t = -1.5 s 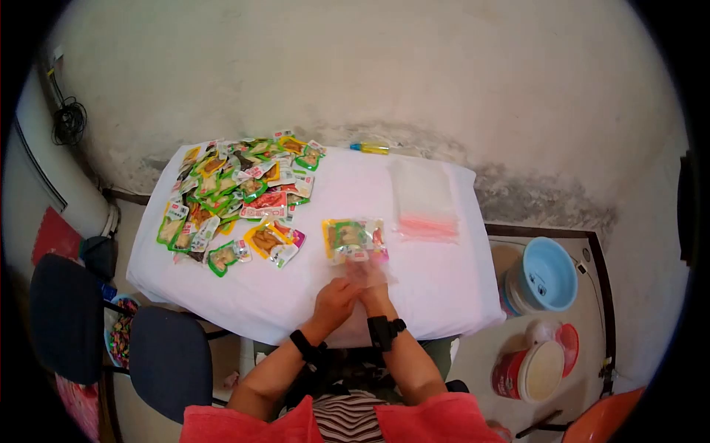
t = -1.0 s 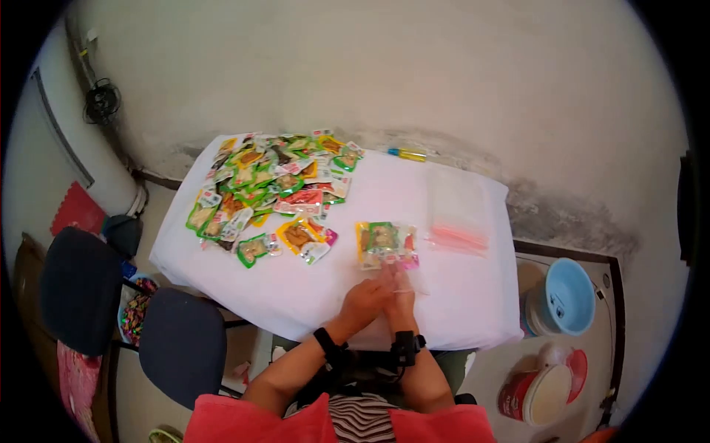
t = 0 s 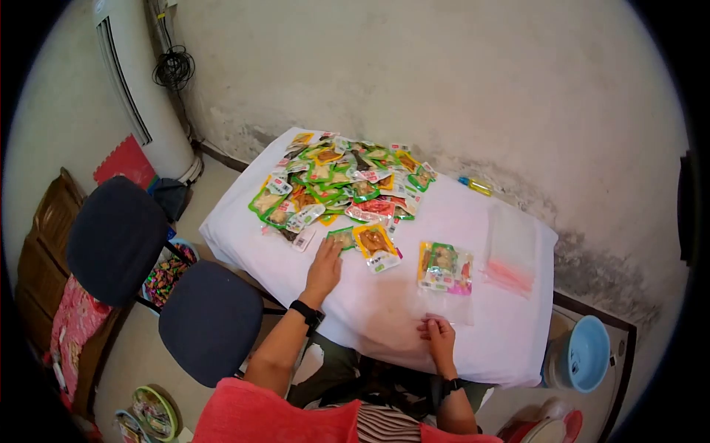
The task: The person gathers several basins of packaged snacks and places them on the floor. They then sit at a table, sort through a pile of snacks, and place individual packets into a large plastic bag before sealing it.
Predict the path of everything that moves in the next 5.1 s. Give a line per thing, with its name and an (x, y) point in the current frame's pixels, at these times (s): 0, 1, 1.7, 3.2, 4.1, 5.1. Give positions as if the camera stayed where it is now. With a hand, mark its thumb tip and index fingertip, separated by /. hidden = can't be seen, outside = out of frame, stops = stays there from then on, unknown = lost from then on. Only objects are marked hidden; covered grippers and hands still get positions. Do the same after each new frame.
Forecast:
clear packet of dark meat: (292, 235) (317, 258) (342, 274) (462, 367) (455, 280) (458, 273)
left hand: (339, 262)/(340, 245) (320, 279)/(322, 275) (322, 295)/(327, 285) (434, 324)/(443, 310) (439, 313)/(447, 308) (444, 313)/(454, 308)
right hand: (429, 319)/(425, 315) (430, 319)/(424, 317) (391, 327)/(386, 314) (471, 376)/(473, 365) (448, 313)/(449, 308) (452, 298)/(448, 293)

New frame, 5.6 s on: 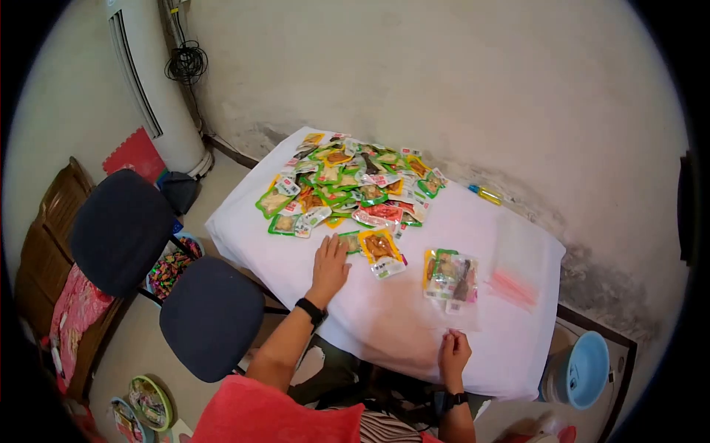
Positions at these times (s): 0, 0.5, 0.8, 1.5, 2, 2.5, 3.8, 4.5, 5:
green packet of pale snacks: hidden hidden hidden hidden hidden (326, 200) (444, 322) (441, 284) (443, 272)
small green snack packet: (352, 241) (329, 243) stops
left hand: (346, 262)/(345, 241) (316, 250)/(321, 232) (291, 237)/(290, 222) (281, 236)/(288, 219) (329, 203)/(327, 195) (321, 190)/(319, 191) (442, 318)/(445, 314) (435, 324)/(444, 317) (436, 320)/(444, 314)
right hand: (450, 333)/(450, 330) (450, 333)/(449, 331) (448, 335)/(448, 334) (449, 333)/(448, 331) (449, 333)/(448, 334) (449, 334)/(451, 332) (458, 329)/(457, 321) (449, 306)/(453, 293) (459, 297)/(456, 286)

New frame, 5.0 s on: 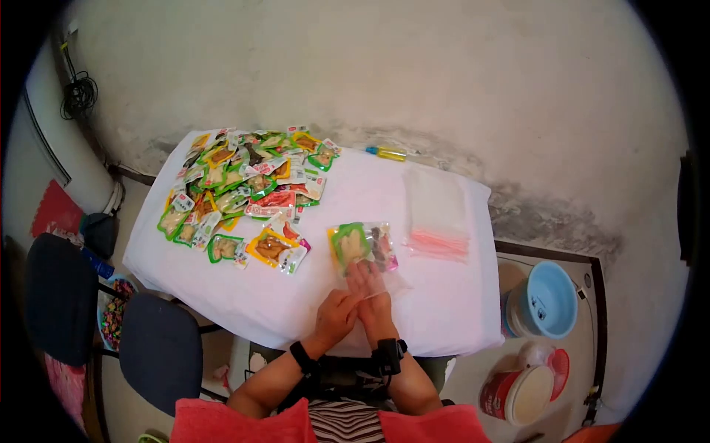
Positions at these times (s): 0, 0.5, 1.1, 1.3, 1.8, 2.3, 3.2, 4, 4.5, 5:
clear zip bag: (364, 258) (363, 265) (363, 265) (363, 265) (363, 265) (363, 265) (363, 265) (366, 259) (365, 265) (374, 244)
clear packet of dark meat: (378, 248) (378, 248) (378, 248) (378, 248) (378, 248) (378, 248) (378, 248) (378, 248) (376, 264) (386, 247)
blue plastic basin: (550, 300) (550, 300) (550, 300) (552, 301) (551, 299) (429, 179) (130, 346) stops
left hand: (355, 302)/(360, 293) (346, 310)/(350, 301) (336, 314)/(341, 310) (333, 309)/(335, 304) (332, 312)/(336, 303) (327, 334)/(299, 300) (149, 398)/(144, 395) (345, 310)/(348, 294) (332, 295)/(333, 289) (335, 231)/(334, 226)
right hand: (374, 270)/(369, 259) (409, 306)/(414, 293) (472, 290)/(474, 286) (527, 312)/(524, 316) (537, 318)/(541, 320) (482, 265)/(481, 249) (369, 307)/(367, 298) (402, 303)/(399, 295) (404, 299)/(405, 296) (428, 242)/(428, 235)

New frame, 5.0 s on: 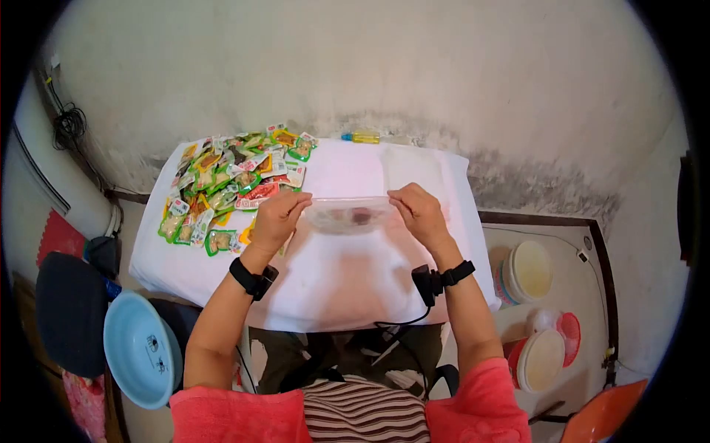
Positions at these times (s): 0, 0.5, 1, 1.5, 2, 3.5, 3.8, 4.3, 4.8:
clear zip bag: (349, 215) (349, 268) (351, 274) (353, 282) (350, 288) (362, 289) (362, 289) (351, 288) (345, 252)
clear packet of dark meat: (361, 216) (365, 271) (365, 275) (368, 282) (366, 289) hidden hidden (359, 283) (359, 250)
left hand: (308, 202)/(307, 198) (306, 234)/(304, 235) (309, 251)/(308, 247) (310, 259)/(312, 259) (306, 266)/(309, 264) (386, 269)/(380, 263) (382, 266)/(376, 264) (350, 264)/(349, 259) (300, 213)/(303, 211)
right hand: (394, 202)/(392, 196) (395, 233)/(394, 230) (399, 243)/(400, 247) (406, 259)/(404, 258) (406, 272)/(405, 265) (397, 262)/(398, 259) (394, 265)/(394, 258) (385, 261)/(386, 256) (384, 216)/(385, 215)

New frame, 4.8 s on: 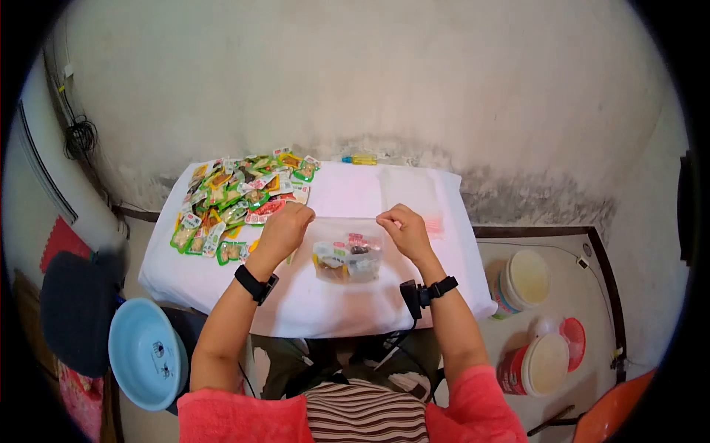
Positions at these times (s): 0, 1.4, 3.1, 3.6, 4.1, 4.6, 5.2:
clear zip bag: (346, 251) (350, 267) (160, 354) stops
clear zip bag: hidden hidden (411, 200) (411, 200) (407, 200) (408, 199) (381, 200)
left hand: (307, 219)/(309, 218) (343, 283)/(351, 266) (129, 345)/(126, 343) (319, 286)/(321, 278) (321, 291)/(323, 282) unknown
right hand: (380, 221)/(381, 221) (385, 269)/(383, 266) (353, 283)/(350, 283) (422, 221)/(422, 217) (425, 213)/(425, 213) (427, 211)/(427, 213) (388, 229)/(389, 228)

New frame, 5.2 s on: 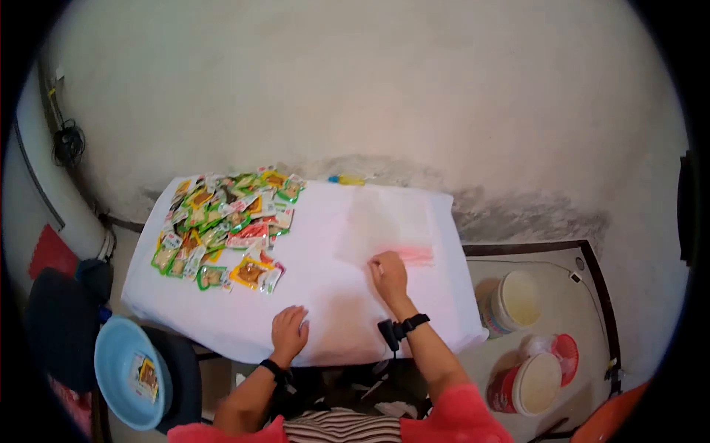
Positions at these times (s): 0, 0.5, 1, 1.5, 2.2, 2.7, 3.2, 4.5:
yellow snack packet: (254, 274) (254, 274) (254, 274) (254, 274) (240, 275) (235, 279) stops
clear zip bag: (367, 230) (330, 299) (330, 282) (323, 264) (326, 272) stops
pink and white snack packet: (267, 259) (267, 259) (267, 259) (267, 259) (267, 259) (262, 256) (261, 280) (336, 301)
left hand: (306, 321)/(307, 312) (326, 322)/(329, 309) (335, 322)/(338, 307) (337, 318)/(338, 297) (272, 289)/(263, 278) (277, 273)/(272, 265) (257, 294)/(257, 289) (292, 306)/(291, 302)
right hand: (374, 260)/(375, 260) (341, 309)/(340, 306) (340, 313)/(337, 309) (349, 305)/(347, 299) (359, 299)/(359, 293) (356, 300)/(357, 298) (327, 322)/(334, 301) (348, 317)/(349, 315)

